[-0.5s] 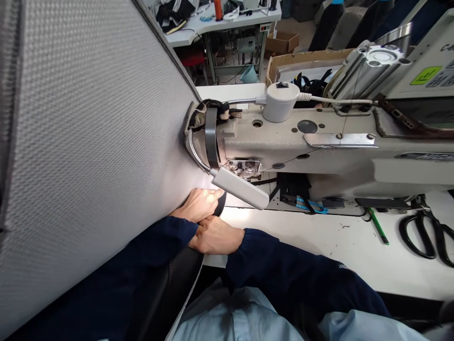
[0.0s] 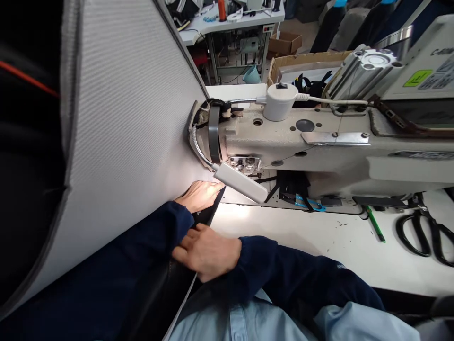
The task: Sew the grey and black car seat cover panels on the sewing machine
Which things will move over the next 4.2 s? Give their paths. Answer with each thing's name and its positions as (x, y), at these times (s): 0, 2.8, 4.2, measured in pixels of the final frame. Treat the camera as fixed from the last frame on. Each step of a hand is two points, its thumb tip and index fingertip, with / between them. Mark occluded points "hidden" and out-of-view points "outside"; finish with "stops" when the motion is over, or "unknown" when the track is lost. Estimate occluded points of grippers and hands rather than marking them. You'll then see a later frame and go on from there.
grey and black car seat cover: (117, 152) (110, 175) (120, 161)
left hand: (213, 191)/(218, 191) (157, 208)/(188, 202) unknown
right hand: (192, 261)/(181, 249) (222, 209)/(214, 200) (223, 210)/(222, 210)

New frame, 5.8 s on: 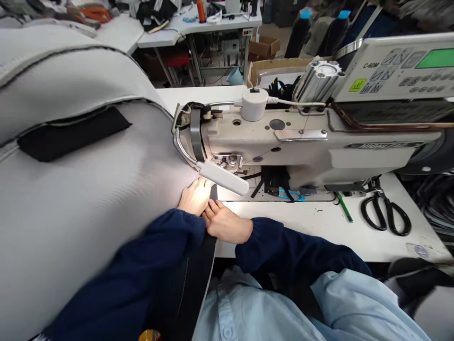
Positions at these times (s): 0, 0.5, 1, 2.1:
grey and black car seat cover: (99, 189) (98, 190) (93, 194) (101, 221)
left hand: (205, 193)/(209, 187) (207, 196)/(211, 192) (205, 203)/(209, 196) (227, 211)/(220, 195)
right hand: (208, 222)/(203, 212) (214, 226)/(209, 220) (219, 239)/(206, 226) (205, 247)/(206, 248)

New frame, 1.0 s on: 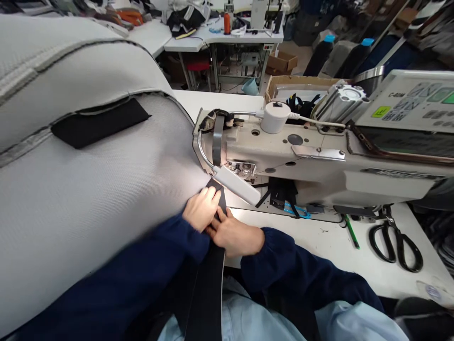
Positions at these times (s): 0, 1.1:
grey and black car seat cover: (106, 180) (109, 207)
left hand: (210, 205)/(214, 198) (231, 216)/(226, 199)
right hand: (219, 243)/(207, 228) (204, 249)/(204, 250)

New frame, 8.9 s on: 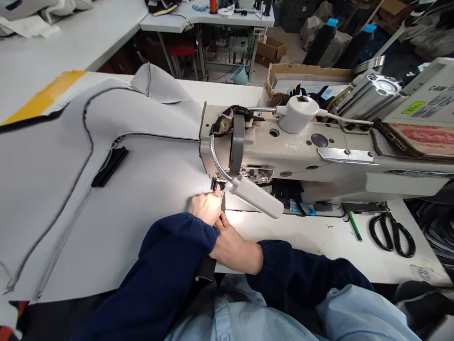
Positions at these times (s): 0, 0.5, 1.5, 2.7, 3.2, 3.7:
grey and black car seat cover: (103, 199) (102, 196) (120, 189) (98, 167) (104, 159) (80, 172)
left hand: (213, 203)/(211, 208) (213, 215)/(218, 203) (200, 244)/(218, 238) (200, 200)/(217, 196) (204, 184)/(215, 185) (198, 186)/(215, 183)
right hand: (207, 243)/(201, 239) (205, 261)/(198, 249) (193, 284)/(193, 254) (188, 229)/(192, 209) (190, 207)/(195, 191) (191, 205)/(191, 191)

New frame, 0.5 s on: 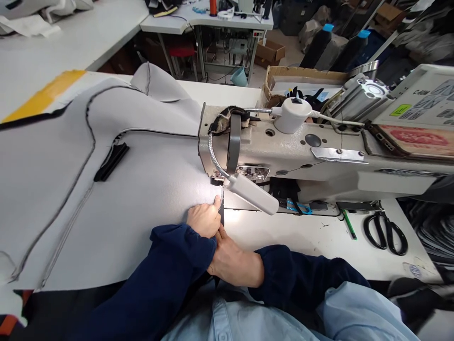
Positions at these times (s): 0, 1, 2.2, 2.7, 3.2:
grey and black car seat cover: (103, 194) (121, 188) (99, 166) (105, 158) (81, 171)
left hand: (212, 214)/(217, 203) (198, 242)/(216, 237) (199, 199)/(216, 196) (203, 184)/(214, 185) (197, 186)/(214, 183)
right hand: (203, 259)/(197, 247) (191, 282)/(192, 253) (187, 227)/(191, 209) (189, 206)/(194, 191) (190, 204)/(190, 191)

